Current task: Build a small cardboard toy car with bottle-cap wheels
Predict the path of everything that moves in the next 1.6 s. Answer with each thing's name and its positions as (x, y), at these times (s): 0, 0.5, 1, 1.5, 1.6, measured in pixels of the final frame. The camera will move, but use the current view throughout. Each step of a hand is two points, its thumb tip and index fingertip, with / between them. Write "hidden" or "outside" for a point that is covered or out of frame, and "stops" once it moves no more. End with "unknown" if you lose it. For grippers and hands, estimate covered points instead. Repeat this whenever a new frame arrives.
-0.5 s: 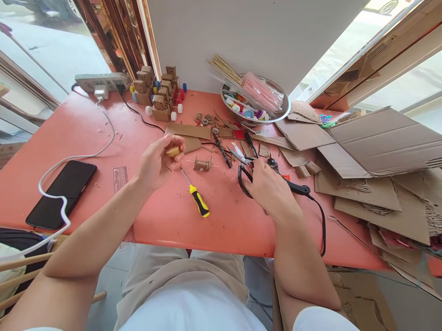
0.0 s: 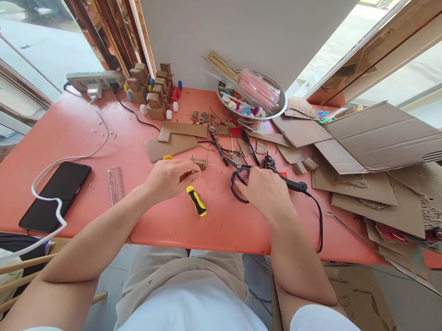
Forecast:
black-handled scissors: (240, 177) (228, 173) (228, 173) (232, 170) (233, 170)
left hand: (195, 171)/(196, 177) (196, 156)/(193, 160) (190, 152)/(177, 158) (188, 186)/(200, 177) (186, 185)/(200, 172)
right hand: (236, 180)/(242, 185) (221, 179)/(228, 176) (220, 177)/(225, 171) (226, 172)/(233, 175) (225, 174)/(233, 176)

